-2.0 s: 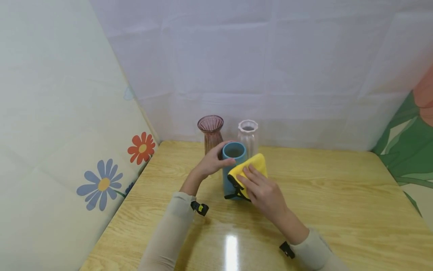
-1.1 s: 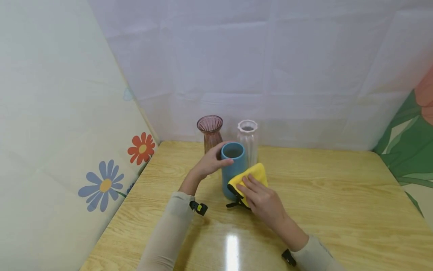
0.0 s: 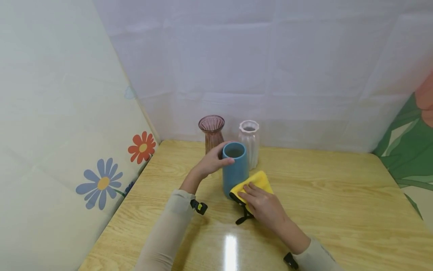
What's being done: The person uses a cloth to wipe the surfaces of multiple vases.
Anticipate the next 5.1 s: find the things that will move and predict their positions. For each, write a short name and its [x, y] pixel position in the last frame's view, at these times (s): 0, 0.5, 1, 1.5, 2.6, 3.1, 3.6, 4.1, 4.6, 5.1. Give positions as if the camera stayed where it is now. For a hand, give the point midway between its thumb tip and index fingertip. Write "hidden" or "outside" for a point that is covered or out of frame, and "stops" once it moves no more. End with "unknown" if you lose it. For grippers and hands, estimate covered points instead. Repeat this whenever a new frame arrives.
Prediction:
yellow cloth with black trim: [252, 190] [253, 192] [257, 170] [252, 167] [248, 178] [249, 184] [249, 188] [250, 193] [255, 171] [248, 172]
right hand: [236, 198] [245, 193] [250, 176] [242, 174] [236, 185] [236, 190] [234, 196] [238, 195] [246, 176] [237, 178]

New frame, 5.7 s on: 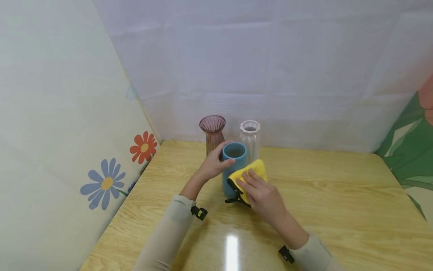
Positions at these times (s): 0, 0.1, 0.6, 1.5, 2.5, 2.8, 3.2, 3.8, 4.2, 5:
yellow cloth with black trim: [248, 179] [248, 181] [249, 186] [255, 188] [248, 173] [247, 177] [247, 185] [248, 190] [249, 194] [249, 170]
right hand: [234, 185] [234, 186] [234, 192] [246, 186] [236, 180] [233, 184] [232, 191] [231, 196] [237, 196] [239, 177]

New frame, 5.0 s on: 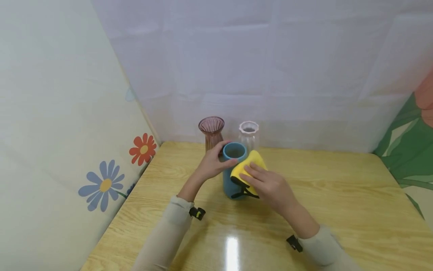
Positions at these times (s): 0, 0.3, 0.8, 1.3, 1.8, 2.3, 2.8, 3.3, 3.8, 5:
yellow cloth with black trim: [249, 171] [246, 173] [246, 181] [248, 189] [249, 194] [257, 174] [250, 172] [248, 178] [248, 187] [255, 190]
right hand: [238, 177] [234, 180] [233, 187] [232, 195] [235, 200] [250, 180] [239, 177] [235, 184] [234, 192] [246, 186]

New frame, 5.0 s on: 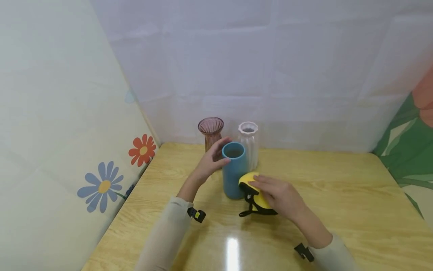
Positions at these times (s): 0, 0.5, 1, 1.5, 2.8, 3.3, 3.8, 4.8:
yellow cloth with black trim: [254, 190] [253, 169] [249, 169] [247, 176] [248, 193] [254, 190] [251, 170] [246, 180]
right hand: [246, 187] [246, 174] [237, 175] [235, 184] [231, 199] [245, 186] [241, 178] [233, 188]

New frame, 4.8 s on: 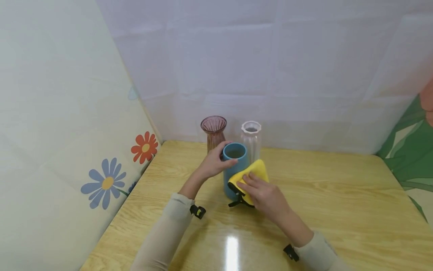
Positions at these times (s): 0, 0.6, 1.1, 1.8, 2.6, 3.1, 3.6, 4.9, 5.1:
yellow cloth with black trim: [249, 180] [249, 190] [249, 194] [252, 172] [247, 181] [247, 189] [248, 196] [248, 176] [248, 180]
right hand: [235, 187] [234, 196] [236, 198] [245, 177] [233, 186] [233, 192] [234, 197] [235, 181] [234, 184]

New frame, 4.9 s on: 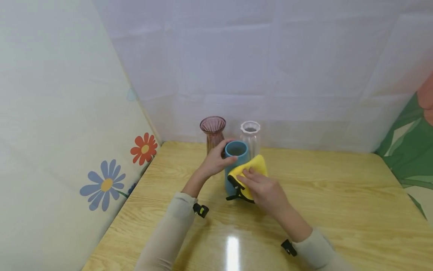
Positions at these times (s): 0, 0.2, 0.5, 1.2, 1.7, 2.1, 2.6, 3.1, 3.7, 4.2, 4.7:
yellow cloth with black trim: [248, 175] [248, 180] [248, 184] [247, 191] [253, 191] [254, 171] [249, 173] [249, 179] [250, 185] [251, 189] [253, 191]
right hand: [235, 180] [234, 183] [234, 187] [233, 194] [245, 187] [248, 175] [238, 177] [237, 184] [236, 190] [236, 194] [241, 196]

